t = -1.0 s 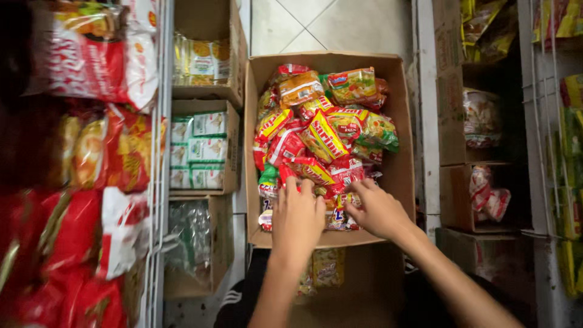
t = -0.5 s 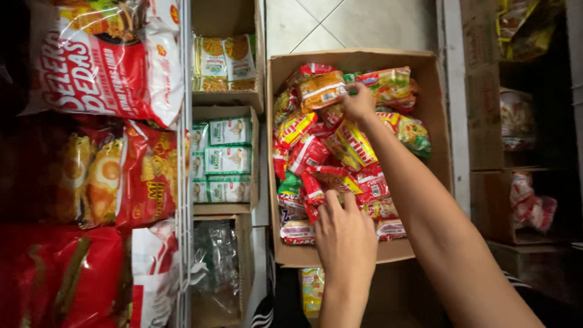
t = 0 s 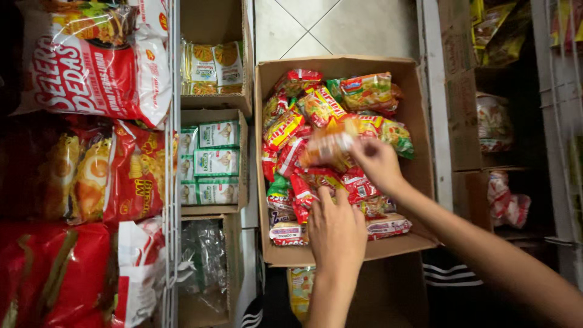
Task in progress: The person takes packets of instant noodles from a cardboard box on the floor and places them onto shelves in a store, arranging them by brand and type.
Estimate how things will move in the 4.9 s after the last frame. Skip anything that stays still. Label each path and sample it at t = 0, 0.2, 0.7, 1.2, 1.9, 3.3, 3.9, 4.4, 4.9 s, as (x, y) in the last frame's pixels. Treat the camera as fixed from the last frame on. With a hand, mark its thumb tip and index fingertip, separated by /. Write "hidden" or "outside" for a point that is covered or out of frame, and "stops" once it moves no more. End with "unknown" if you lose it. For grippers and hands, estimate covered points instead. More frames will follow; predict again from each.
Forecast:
orange and yellow noodle packet: (328, 149) (343, 191) (327, 185) (327, 184) (331, 191) (319, 189) (332, 194) stops
yellow Indomie noodle packet: (366, 90) (366, 90) (356, 93) (348, 195) (361, 197) stops
orange and yellow noodle packet: (395, 92) (395, 92) (395, 92) (395, 92) (374, 84) (362, 81) (354, 237) (347, 319) hidden
red and yellow Sarimi noodle packet: (387, 107) (387, 107) (387, 107) (387, 107) hidden hidden (341, 250) (392, 319) outside
left hand: (354, 207)/(340, 199) (354, 205)/(339, 197) (355, 208)/(342, 200) (354, 206)/(340, 197) (351, 213)/(339, 207) (350, 215)/(336, 204) (323, 218)/(308, 209) (351, 262)/(346, 248) outside
right hand: (354, 149)/(354, 153) (366, 208)/(368, 205) (362, 102)/(369, 81) (368, 214)/(366, 195) (359, 114)/(359, 90) (375, 110)/(365, 93) (379, 249)/(360, 241) (412, 317)/(414, 277) outside

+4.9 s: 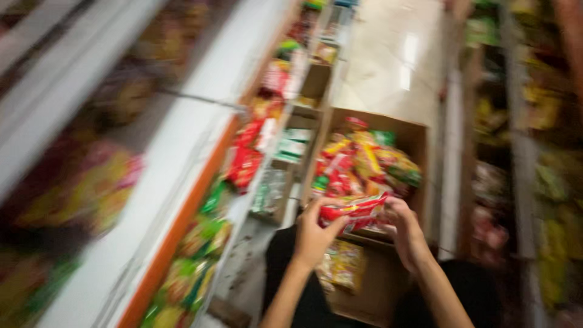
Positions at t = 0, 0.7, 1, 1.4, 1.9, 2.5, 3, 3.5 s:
red and yellow Sarimi noodle packet: (353, 210) (273, 263) (244, 281) outside outside outside hidden hidden
left hand: (344, 221)/(337, 208) (261, 280)/(241, 242) (227, 306)/(200, 263) outside outside (216, 273)/(214, 252) (322, 206)/(319, 193) (330, 205)/(327, 197)
right hand: (397, 205)/(383, 198) (296, 249)/(286, 231) (280, 262)/(277, 232) outside/(163, 296) outside (242, 288)/(240, 267) (358, 221)/(363, 219) (347, 204)/(347, 205)

